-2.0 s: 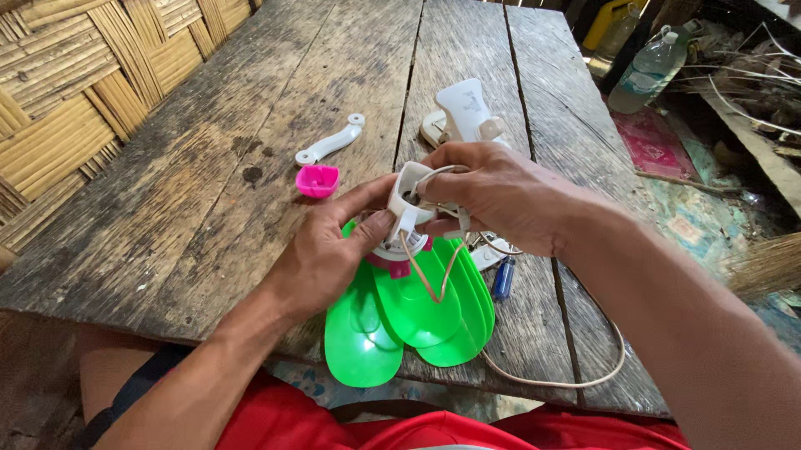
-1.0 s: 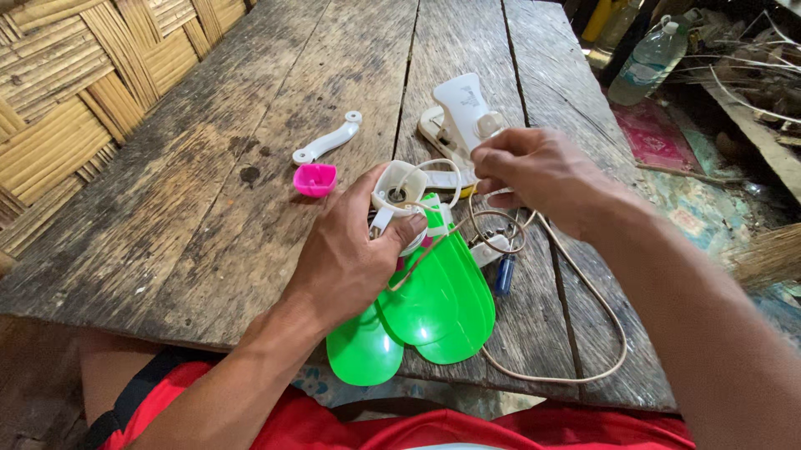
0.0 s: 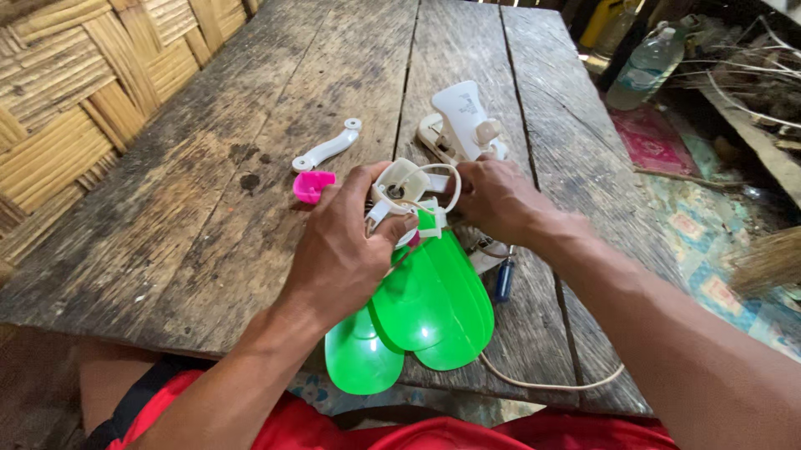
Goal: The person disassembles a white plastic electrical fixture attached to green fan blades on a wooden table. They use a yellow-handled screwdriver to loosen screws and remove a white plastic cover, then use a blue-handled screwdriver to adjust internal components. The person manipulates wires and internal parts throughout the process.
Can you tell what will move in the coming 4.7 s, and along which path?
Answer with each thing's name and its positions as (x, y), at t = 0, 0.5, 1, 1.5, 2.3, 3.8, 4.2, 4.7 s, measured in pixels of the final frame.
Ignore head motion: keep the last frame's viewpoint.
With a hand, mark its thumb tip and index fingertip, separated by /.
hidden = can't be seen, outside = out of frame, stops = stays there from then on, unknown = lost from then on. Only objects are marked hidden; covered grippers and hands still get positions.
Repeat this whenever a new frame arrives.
yellow-handled screwdriver: hidden hidden (482, 151) (476, 124) (444, 155) (448, 150) (446, 155) (442, 156)
right hand: (452, 205)/(457, 195) (457, 216)/(472, 210) (488, 129)/(479, 135) (469, 111)/(446, 124) (436, 146)/(432, 155) (445, 139)/(436, 144) (438, 145)/(435, 153) (426, 148)/(432, 154)

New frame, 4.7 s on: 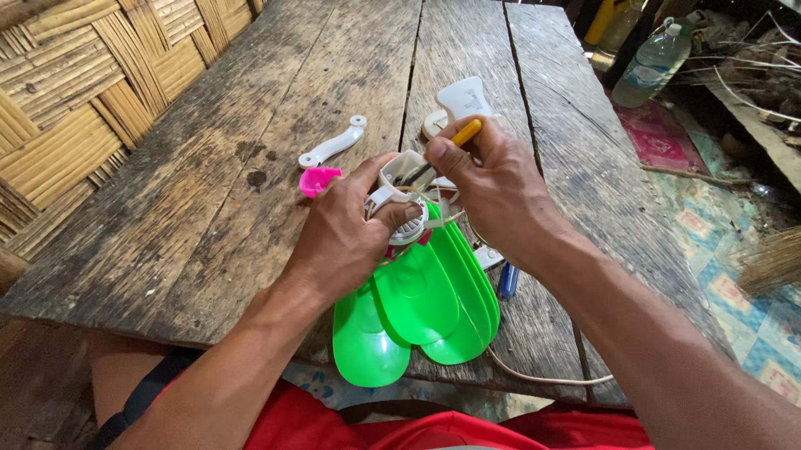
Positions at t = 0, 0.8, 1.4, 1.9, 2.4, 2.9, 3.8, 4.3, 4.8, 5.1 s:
yellow-handled screwdriver: (444, 150) (447, 147) (443, 150) (446, 154) (446, 153) (442, 151) (440, 149) (437, 151) (429, 153) (424, 153)
right hand: (429, 141)/(435, 148) (442, 132)/(432, 139) (435, 132)/(430, 142) (439, 142)/(433, 152) (437, 141)/(436, 153) (432, 143)/(438, 152) (426, 139)/(432, 142) (424, 142)/(424, 149) (415, 152)/(428, 157) (401, 156)/(417, 154)

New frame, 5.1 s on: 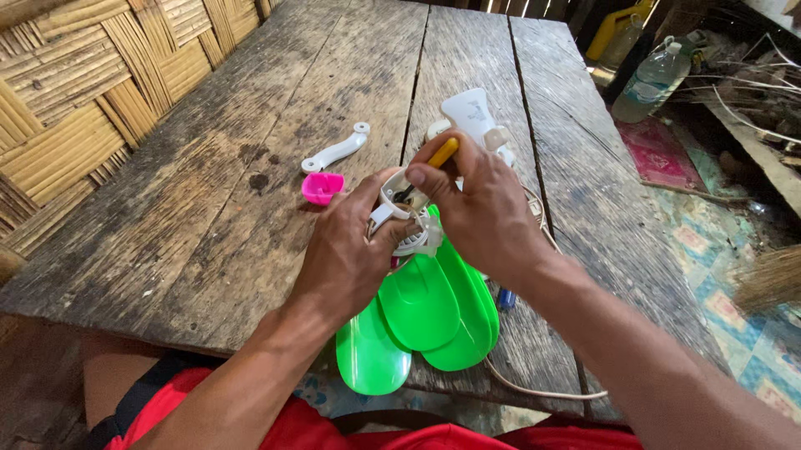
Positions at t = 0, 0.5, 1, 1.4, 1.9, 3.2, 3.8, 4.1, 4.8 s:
white fan motor housing with green blades: (404, 211) (410, 204) (408, 208) (403, 209) (410, 209) (411, 197) stops
yellow-handled screwdriver: (429, 166) (443, 155) (439, 159) (488, 125) (466, 202) (471, 193) stops
blue-handled screwdriver: (506, 297) (506, 297) (506, 297) (506, 297) (506, 297) (553, 276) (587, 191) (639, 78) (527, 117)
left hand: (420, 222)/(405, 169) (424, 221)/(405, 166) (425, 223)/(409, 169) (421, 226)/(403, 172) (431, 225)/(403, 169) (433, 212)/(401, 161) (432, 210)/(398, 159) (432, 214)/(404, 163) (432, 218)/(403, 165)
right hand: (406, 168)/(421, 166) (426, 150)/(435, 152) (422, 167)/(430, 160) (485, 118)/(478, 120) (466, 212)/(453, 198) (527, 278)/(527, 262) (581, 195)/(569, 185) (617, 95)/(593, 84) (525, 103)/(521, 88)

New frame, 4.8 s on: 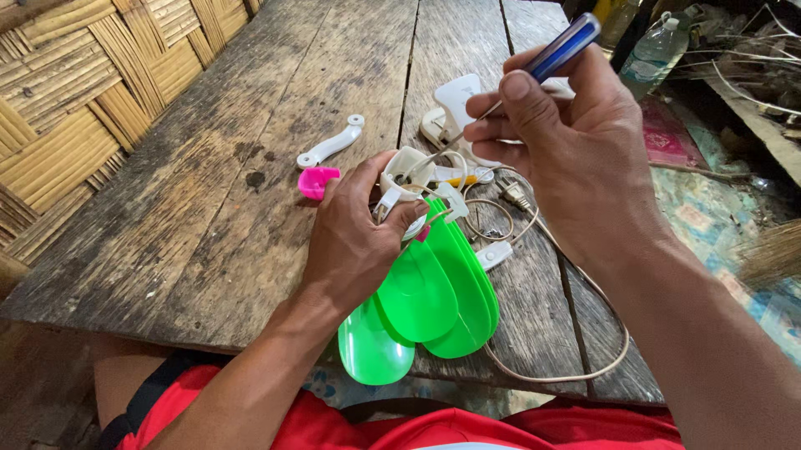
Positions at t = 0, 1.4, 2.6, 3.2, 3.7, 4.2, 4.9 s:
blue-handled screwdriver: (508, 96) (478, 119) (463, 128) (485, 107) (475, 106) (461, 101) (468, 104)
left hand: (426, 208)/(395, 156) (432, 205)/(400, 161) (419, 204)/(392, 168) stops
right hand: (514, 86)/(511, 72) (454, 137)/(450, 142) (436, 152)/(449, 141) (464, 121)/(458, 121) (462, 121)/(453, 126) (443, 127)/(441, 133) (448, 128)/(451, 129)

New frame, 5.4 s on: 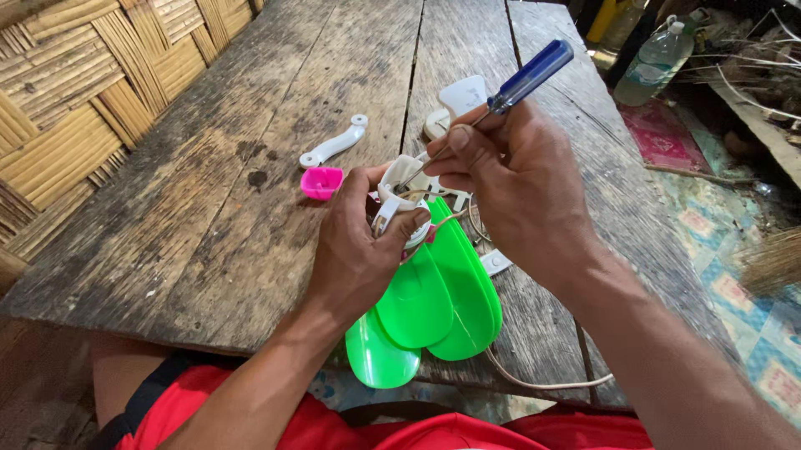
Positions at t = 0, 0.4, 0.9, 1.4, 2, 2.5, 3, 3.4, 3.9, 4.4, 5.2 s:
blue-handled screwdriver: (486, 112) (477, 125) (459, 124) (459, 112) (490, 105) (488, 114) (488, 110) (478, 110) (467, 132) (491, 108) (480, 97)
left hand: (425, 213)/(397, 179) (419, 206)/(394, 174) (416, 204)/(393, 170) (420, 213)/(391, 175) (423, 225)/(398, 179) (424, 228)/(398, 180) (428, 229)/(398, 178) (426, 227)/(400, 177) (419, 229)/(396, 178) (422, 217)/(393, 178) (424, 209)/(393, 172)
right hand: (459, 130)/(456, 135) (445, 139)/(452, 139) (422, 145)/(438, 144) (431, 136)/(440, 135) (461, 122)/(467, 127) (460, 131)/(467, 144) (459, 130)/(464, 135) (453, 130)/(457, 137) (428, 163)/(453, 155) (454, 128)/(467, 136) (450, 123)/(461, 128)

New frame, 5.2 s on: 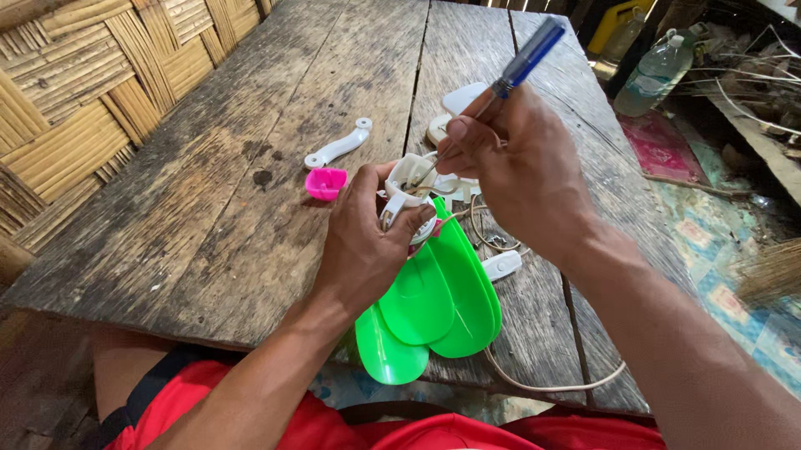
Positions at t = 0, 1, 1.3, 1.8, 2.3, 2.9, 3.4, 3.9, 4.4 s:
blue-handled screwdriver: (489, 101) (506, 95) (493, 102) (487, 106) (485, 113) (478, 114) (508, 90) (476, 119) (470, 131)
right hand: (459, 125)/(469, 130) (474, 103)/(481, 114) (457, 118)/(471, 129) (447, 126)/(465, 134) (444, 139)/(458, 138) (435, 147)/(457, 146) (462, 115)/(468, 116) (432, 145)/(437, 142) (427, 155)/(439, 155)

